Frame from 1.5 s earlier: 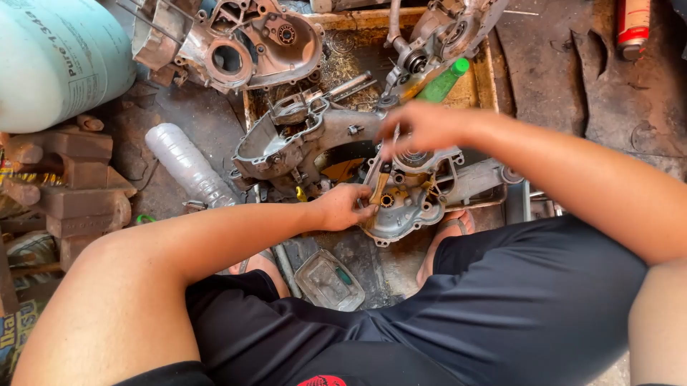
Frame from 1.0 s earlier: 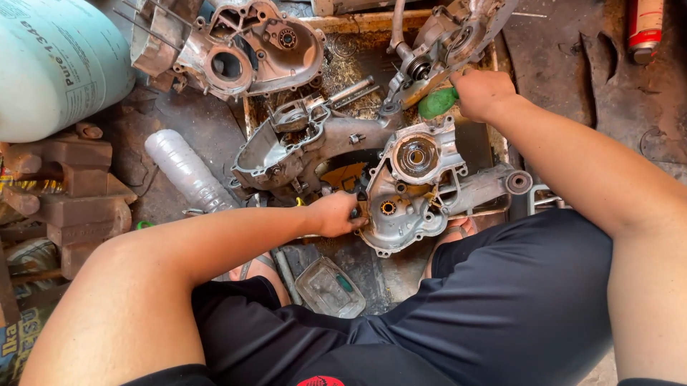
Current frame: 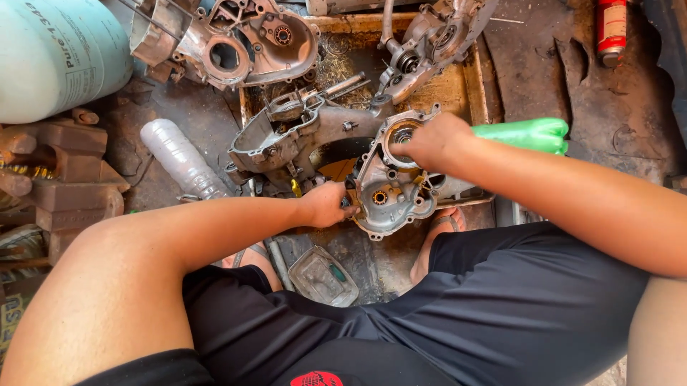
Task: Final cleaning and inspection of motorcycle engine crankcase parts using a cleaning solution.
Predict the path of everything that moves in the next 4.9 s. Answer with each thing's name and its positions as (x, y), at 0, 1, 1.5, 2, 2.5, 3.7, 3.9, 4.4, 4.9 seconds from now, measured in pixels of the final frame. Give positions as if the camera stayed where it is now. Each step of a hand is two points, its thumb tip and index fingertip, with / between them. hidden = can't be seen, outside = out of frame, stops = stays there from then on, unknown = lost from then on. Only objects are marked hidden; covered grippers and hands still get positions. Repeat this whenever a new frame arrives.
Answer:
green plastic bottle: (502, 137) (475, 155) (474, 150) (437, 146) (426, 135) (435, 179) (438, 204) (474, 217) (480, 215)
left hand: (358, 208)/(344, 204) (350, 205)/(345, 182) (348, 202)/(342, 181) (349, 202)/(345, 179) (357, 211)/(334, 209) (351, 201)/(346, 178) (352, 203)/(347, 179) (361, 201)/(355, 176) (367, 204)/(363, 183)
right hand: (422, 149)/(393, 152) (415, 181)/(420, 179) (407, 186)/(412, 176) (385, 135)/(390, 122) (396, 112)/(389, 94) (419, 192)/(418, 184) (423, 225)/(417, 211) (463, 236)/(466, 225) (468, 233)/(474, 222)

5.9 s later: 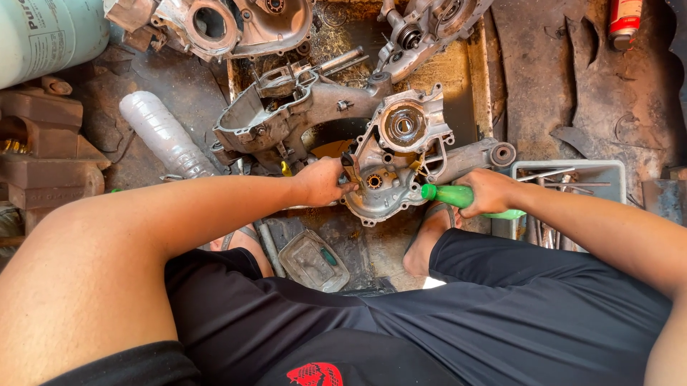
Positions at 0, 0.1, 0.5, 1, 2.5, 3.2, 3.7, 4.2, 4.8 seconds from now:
green plastic bottle: (470, 199) (469, 199) (469, 199) (471, 196) (460, 47) (434, 49) (439, 47) (429, 60) (435, 74)
small dark scrubbing pad: (348, 168) (348, 168) (348, 167) (348, 166) (353, 161) (356, 156) (354, 155) (353, 153) (368, 153)
left hand: (359, 182)/(356, 162) (360, 184)/(356, 166) (359, 182)/(357, 158) (358, 182)/(356, 159) (359, 176)/(361, 157) (361, 172)/(359, 160) (363, 170)/(357, 160) (362, 171)/(356, 160) (369, 171)/(361, 166)
right hand: (462, 215)/(465, 202) (461, 215)/(464, 202) (461, 214)/(468, 202) (464, 211)/(470, 199) (445, 52)/(459, 42) (402, 68)/(428, 44) (418, 64)/(433, 44) (427, 52)/(439, 31) (368, 156)/(367, 144)

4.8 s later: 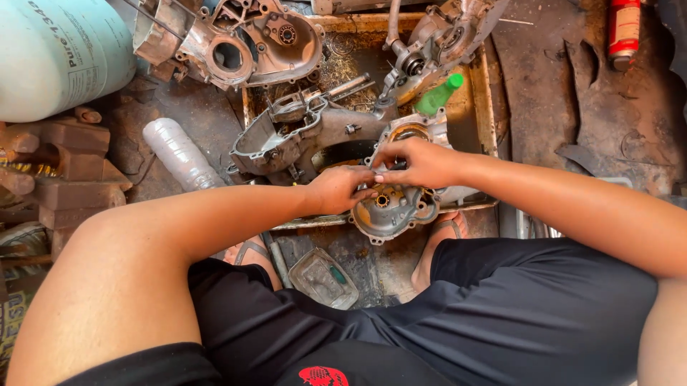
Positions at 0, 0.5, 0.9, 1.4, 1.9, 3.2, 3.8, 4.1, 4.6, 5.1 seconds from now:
small dark scrubbing pad: (376, 175) (390, 212) (391, 207) (376, 205) (391, 211) (377, 203) (377, 201) (377, 200) (385, 206) (392, 211)
left hand: (377, 191)/(369, 186) (318, 220)/(354, 202) (315, 214)/(352, 202) (320, 217)/(355, 201) (320, 212)/(353, 201) (326, 214)/(354, 201) (327, 218)/(351, 202) (324, 215)/(353, 200) (330, 216)/(353, 201) (330, 214)/(356, 200)
right hand: (376, 179)/(375, 167) (392, 221)/(386, 214) (387, 214)/(386, 217) (388, 218)/(391, 211) (388, 224)/(402, 215) (384, 221)/(389, 213) (394, 217)/(396, 218) (395, 201)/(391, 201) (404, 214)/(407, 210) (391, 222)/(399, 215)

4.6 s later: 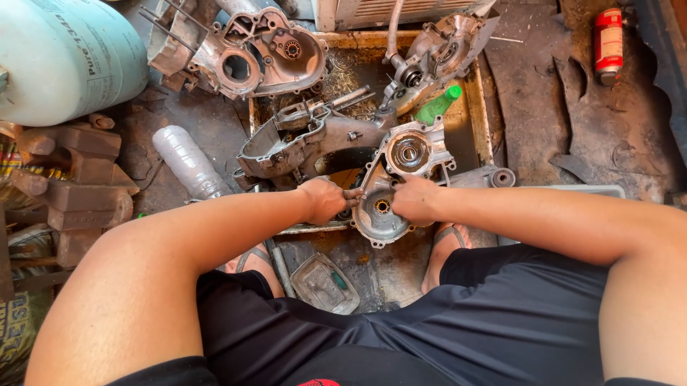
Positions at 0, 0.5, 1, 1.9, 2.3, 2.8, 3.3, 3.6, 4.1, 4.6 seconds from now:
left hand: (333, 218)/(355, 204) (333, 215)/(358, 202) (333, 213)/(357, 202) (332, 217)/(348, 207) (333, 213)/(356, 202) (333, 214)/(352, 204) (338, 211)/(342, 210) stops
right hand: (406, 216)/(409, 212) (393, 223)/(401, 218) (395, 213)/(394, 207) (403, 217)/(409, 210) (406, 220)/(409, 211) (395, 220)/(393, 213) (390, 221)/(392, 212) (390, 222)/(398, 217) (389, 212)/(389, 204) (384, 226)/(388, 221)

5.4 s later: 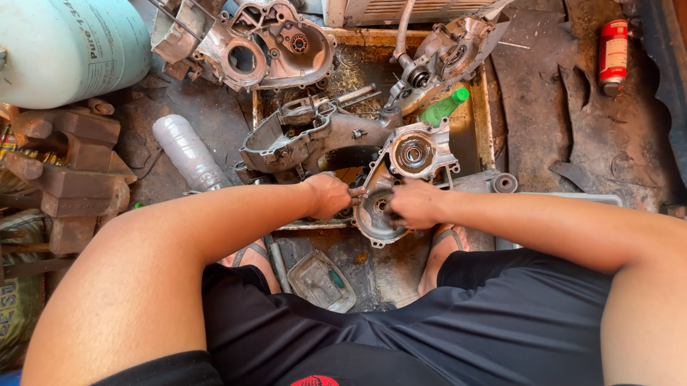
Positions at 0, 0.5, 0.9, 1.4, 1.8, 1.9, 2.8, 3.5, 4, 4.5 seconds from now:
small dark scrubbing pad: (391, 213) (387, 214) (392, 214) (380, 203) (381, 208) (377, 206) hidden (388, 213) (382, 202) (381, 200)
right hand: (389, 226)/(400, 218) (387, 223)/(389, 216) (387, 223)/(392, 220) (388, 218)/(389, 210) (382, 223)/(387, 215) (384, 224)/(387, 216) (409, 218)/(410, 213) (389, 225)/(395, 221) (401, 218)/(394, 209) (391, 211)/(390, 205)

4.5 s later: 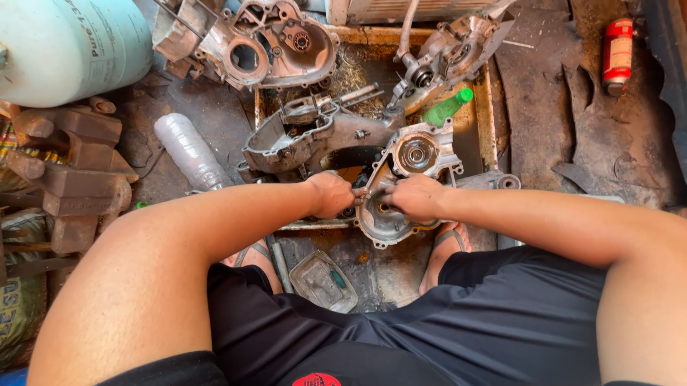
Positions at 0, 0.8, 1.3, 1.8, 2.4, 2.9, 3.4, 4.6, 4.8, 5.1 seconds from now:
right hand: (394, 212)/(393, 206) (406, 224)/(412, 217) (403, 227)/(410, 219) (392, 223)/(393, 218) (402, 214)/(409, 211) (405, 222)/(410, 215) (397, 220)/(398, 215) (389, 213)/(396, 207) (384, 211)/(390, 205) (388, 216)/(389, 209)

